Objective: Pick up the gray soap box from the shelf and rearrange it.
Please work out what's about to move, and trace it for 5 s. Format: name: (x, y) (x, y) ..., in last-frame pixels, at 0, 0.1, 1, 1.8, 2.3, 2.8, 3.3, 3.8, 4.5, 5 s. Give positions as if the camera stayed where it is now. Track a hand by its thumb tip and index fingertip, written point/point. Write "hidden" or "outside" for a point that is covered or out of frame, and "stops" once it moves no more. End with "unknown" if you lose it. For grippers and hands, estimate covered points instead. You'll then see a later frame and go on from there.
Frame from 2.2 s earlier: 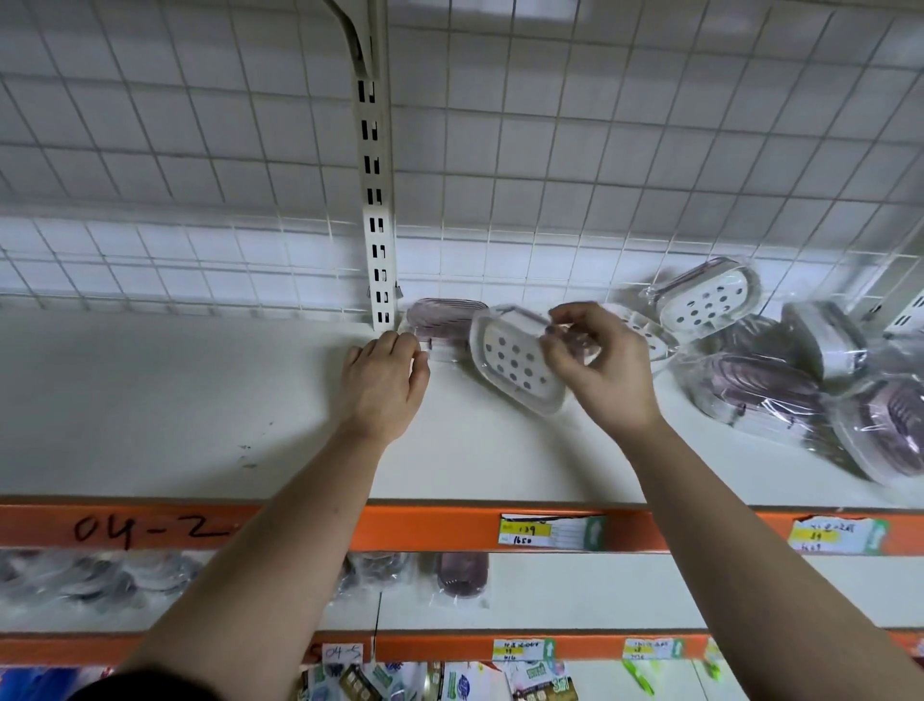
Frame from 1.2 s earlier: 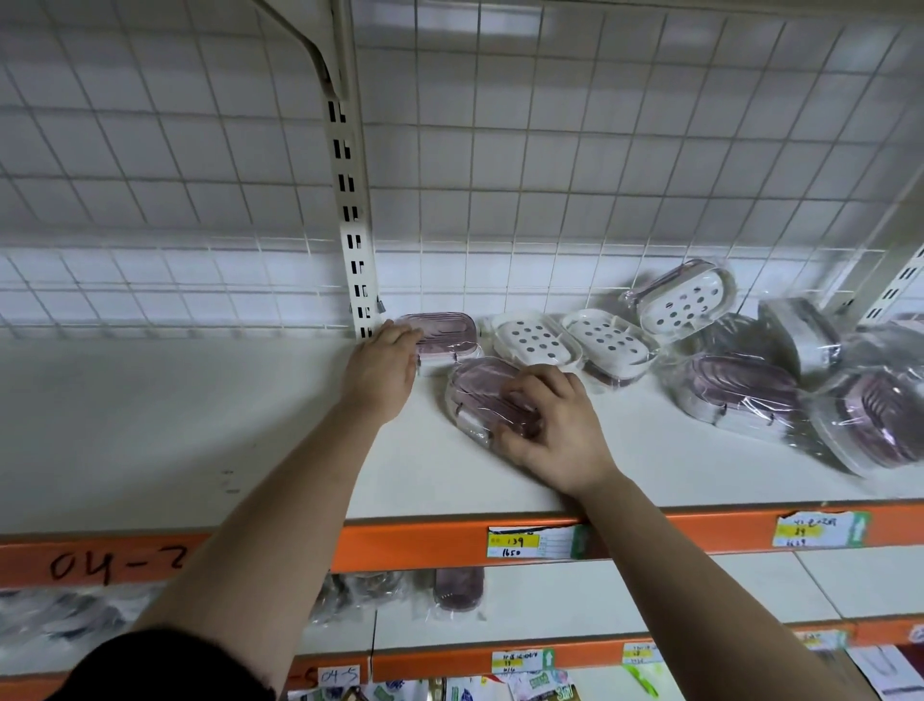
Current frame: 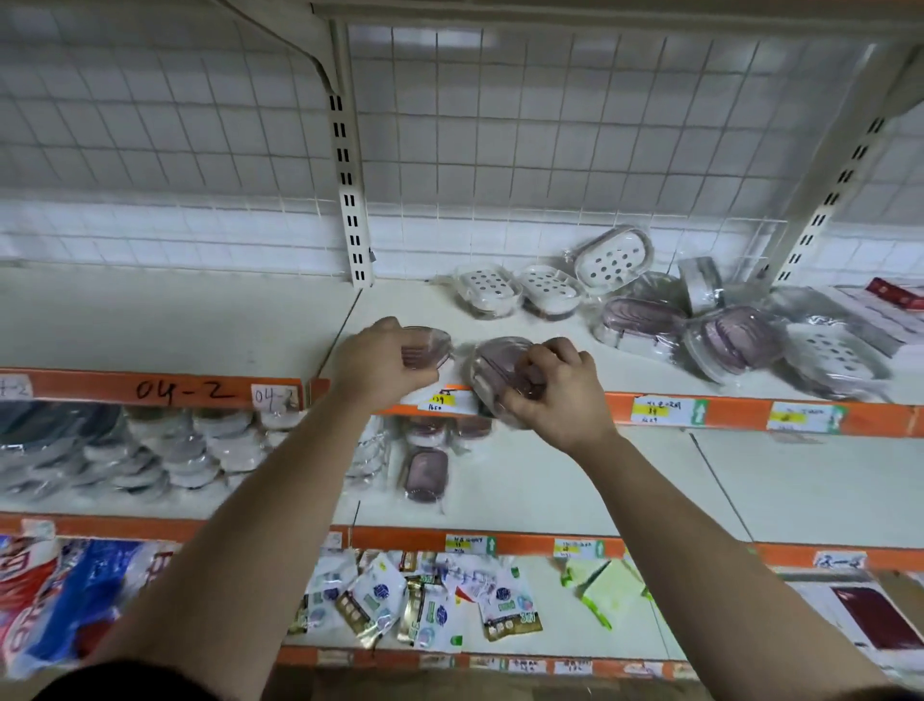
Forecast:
purple-lidded soap box in plastic wrap: (505, 377) (522, 391) (508, 521) (488, 518) (487, 516) (477, 483) (471, 478) (482, 479) stops
purple-lidded soap box in plastic wrap: (422, 351) (424, 364) (433, 484) (425, 465) stops
left hand: (438, 361)/(425, 336) (444, 390)/(424, 358) (448, 502)/(423, 486) (444, 484)/(423, 469) (432, 489)/(419, 477) (405, 520)/(391, 537) (410, 530)/(392, 538) (445, 529)/(426, 544) (488, 436)/(475, 451) (496, 331)/(485, 334)
right hand: (501, 395)/(520, 378) (516, 424)/(535, 393) (502, 543)/(520, 531) (487, 535)/(502, 523) (483, 531)/(500, 523) (470, 495)/(484, 486) (473, 498)/(483, 489) (517, 519)/(517, 507) (609, 430)/(598, 424) (584, 343)/(577, 338)

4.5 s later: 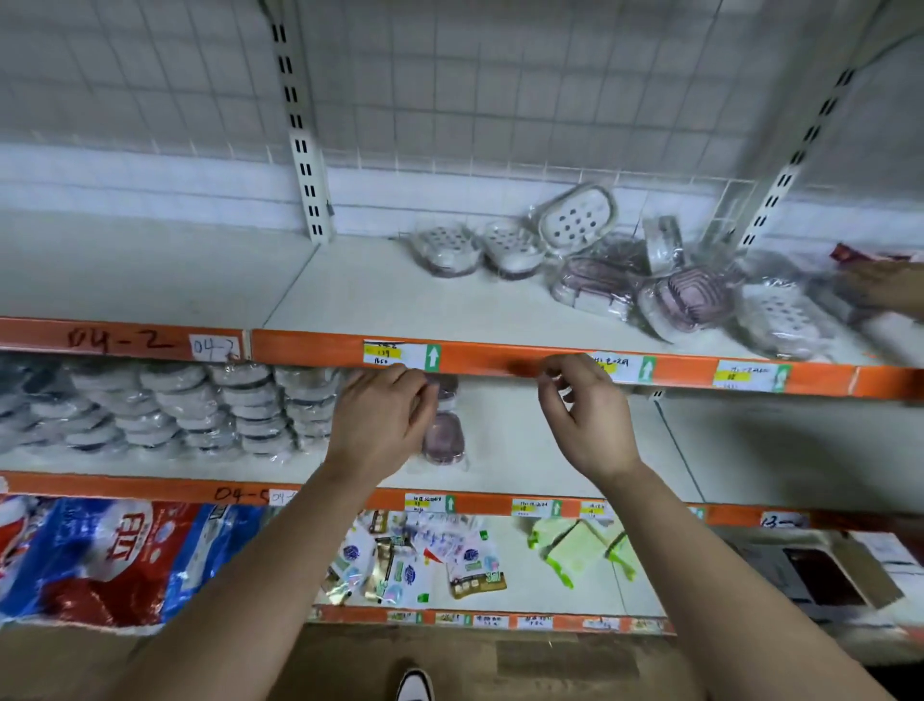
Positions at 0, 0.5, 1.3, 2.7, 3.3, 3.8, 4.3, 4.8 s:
purple-lidded soap box in plastic wrap: (446, 249) (446, 249) (434, 253) (416, 260) stops
purple-lidded soap box in plastic wrap: (511, 249) (511, 249) (510, 251) (502, 256) (490, 267) (508, 260) (499, 267) (490, 271)
left hand: (425, 384)/(415, 400) (445, 282)/(436, 287) (457, 284)/(451, 253) (435, 281)/(412, 258) (434, 278)/(415, 253) (433, 271)/(415, 253) (437, 260)/(415, 254) (436, 270)/(418, 253)
right hand: (547, 379)/(538, 375) (534, 297)/(529, 292) (525, 265)/(521, 262) (478, 275)/(507, 264) (478, 288)/(496, 268) (521, 238)/(524, 222) (507, 259)/(524, 238) (471, 279)/(495, 270)

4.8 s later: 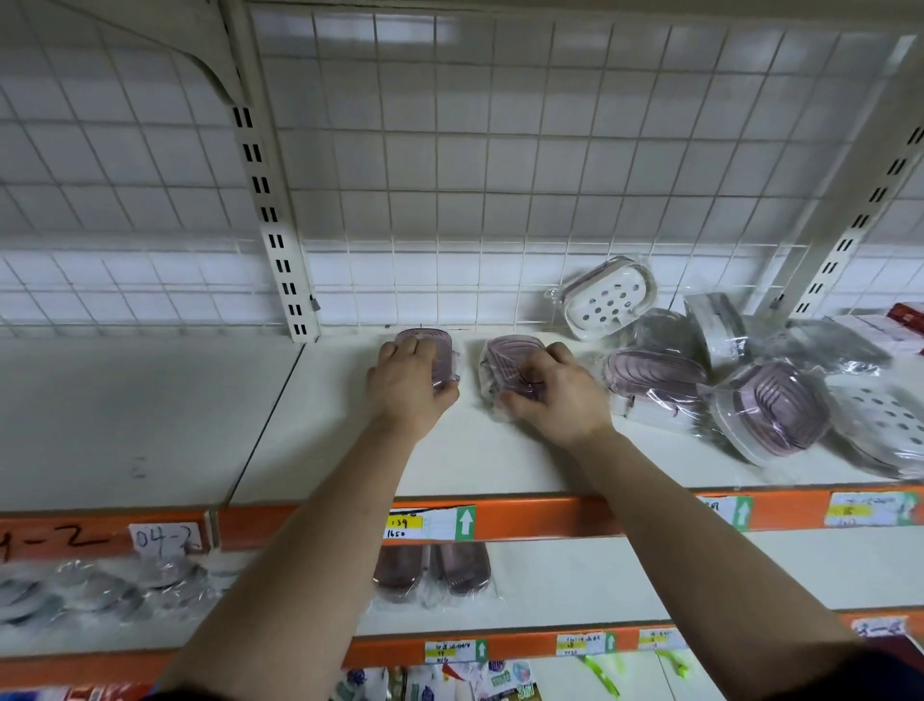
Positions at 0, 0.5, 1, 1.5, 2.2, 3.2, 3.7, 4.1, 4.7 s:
purple-lidded soap box in plastic wrap: (426, 360) (484, 464) outside (438, 682) (394, 600) (405, 475) (406, 501) (431, 558) (431, 558)
purple-lidded soap box in plastic wrap: (514, 371) (571, 465) (625, 618) (526, 648) (463, 547) stops
left hand: (451, 381)/(427, 360) (503, 454)/(479, 417) outside/(485, 639) (450, 694)/(430, 650) (411, 614)/(400, 584) (414, 484)/(401, 468) (422, 522)/(411, 502) (466, 598)/(457, 596) (629, 584)/(610, 565)
right hand: (498, 396)/(524, 377) (582, 487)/(603, 468) outside/(654, 641) (522, 698)/(538, 651) (460, 574)/(468, 558) (503, 595)/(510, 583) (511, 607)/(518, 585) (574, 643)/(569, 616) (787, 617)/(765, 582)

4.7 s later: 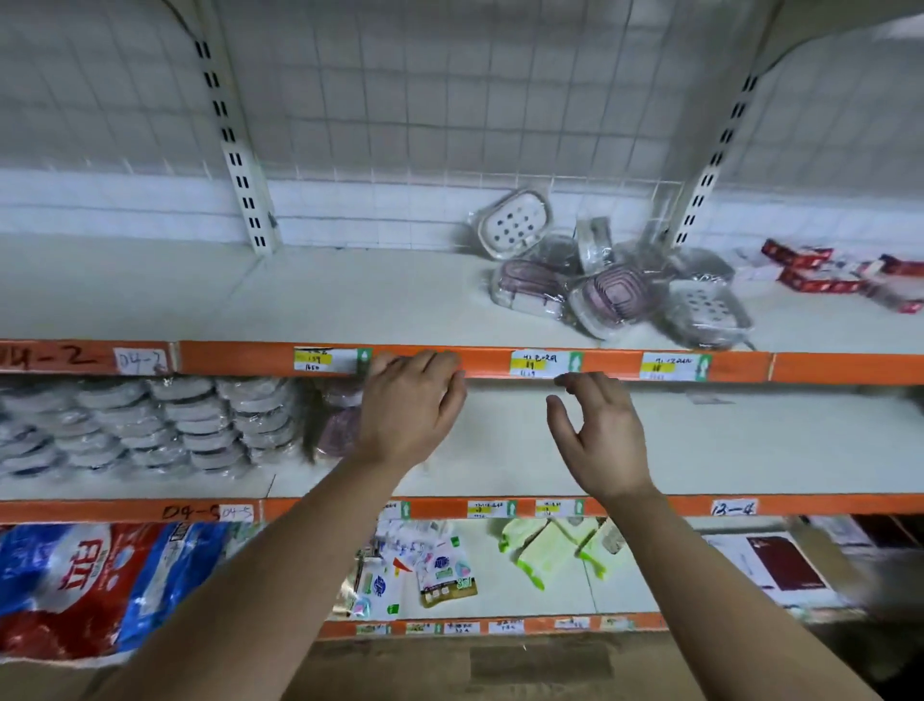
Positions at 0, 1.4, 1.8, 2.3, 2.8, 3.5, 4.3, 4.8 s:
purple-lidded soap box in plastic wrap: (531, 288) (545, 283) (536, 287) (521, 294) (495, 322) (408, 484) (342, 418) (342, 416)
purple-lidded soap box in plastic wrap: (612, 299) (608, 300) (609, 310) (604, 320) (589, 346) (510, 507) (437, 473) (439, 468)
left hand: (452, 371)/(449, 370) (519, 282)/(521, 270) (521, 291)/(514, 285) (522, 312)/(504, 297) (504, 327)/(492, 310) (418, 509)/(395, 489) (349, 429)/(329, 423) (357, 426)/(334, 425)
right hand: (557, 396)/(560, 387) (603, 280)/(608, 273) (602, 298)/(601, 288) (591, 318)/(610, 313) (575, 360)/(594, 346) (502, 525)/(523, 510) (425, 483)/(442, 474) (428, 480)/(445, 470)

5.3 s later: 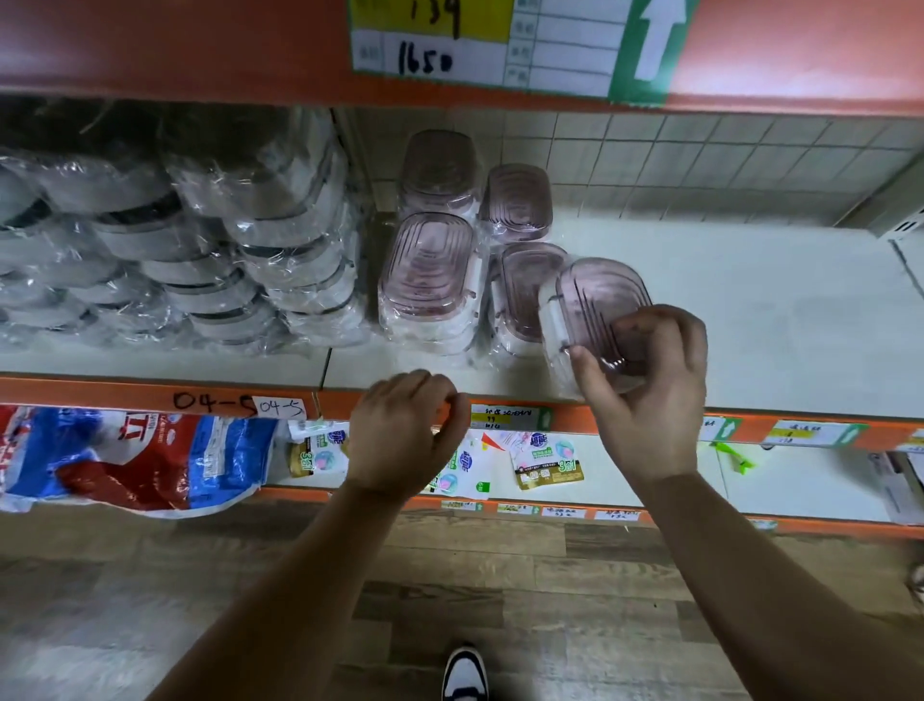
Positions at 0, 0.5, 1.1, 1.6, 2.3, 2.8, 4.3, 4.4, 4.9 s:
purple-lidded soap box in plastic wrap: (598, 324) (530, 267) (545, 257) stops
left hand: (458, 389)/(447, 403) (454, 433)/(446, 447) (509, 443)/(492, 452) (878, 485)/(762, 483) unknown
right hand: (581, 346)/(613, 330) (510, 288)/(534, 275) (642, 388)/(638, 358) outside unknown

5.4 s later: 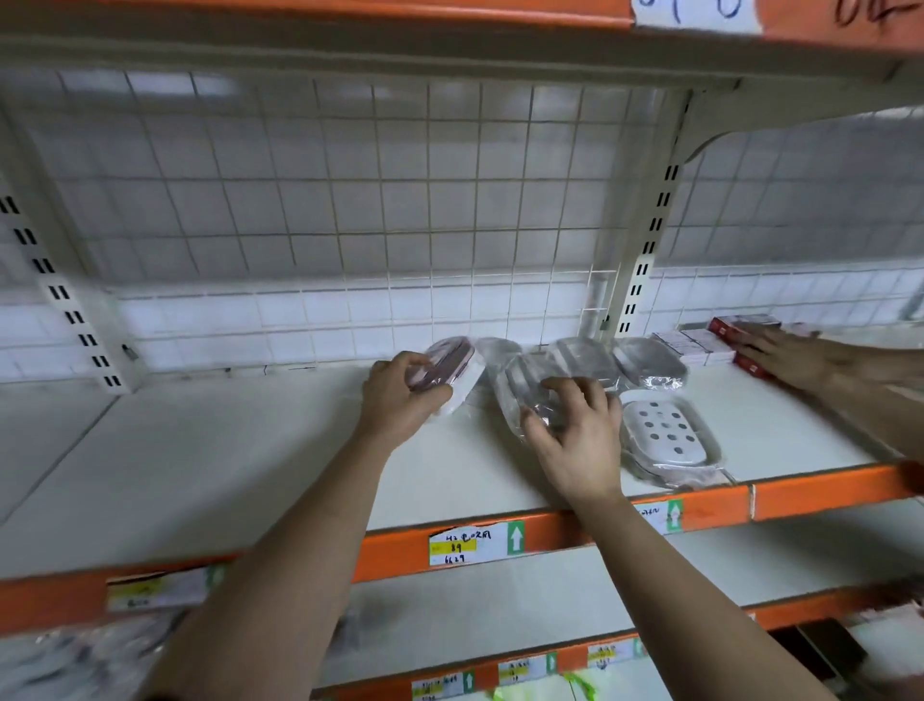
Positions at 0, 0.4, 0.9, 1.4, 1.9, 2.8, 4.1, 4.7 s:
purple-lidded soap box in plastic wrap: (446, 371) (451, 476) (445, 685) (340, 656) (321, 544) (320, 506) stops
gray soap box in plastic wrap: (534, 390) (563, 494) (592, 677) (468, 659) (429, 612) (426, 601) (440, 570) (417, 535)
left hand: (448, 391)/(434, 370) (471, 499)/(442, 470) outside/(424, 688) (363, 689)/(335, 649) (339, 563)/(313, 548) (343, 509)/(314, 499) (407, 622)/(403, 628) (404, 626)/(400, 632)
right hand: (530, 411)/(540, 387) (565, 531)/(564, 489) outside/(604, 681) (466, 693)/(478, 661) (420, 634)/(435, 612) (419, 620)/(432, 598) (435, 587)/(447, 570) (417, 550)/(424, 536)

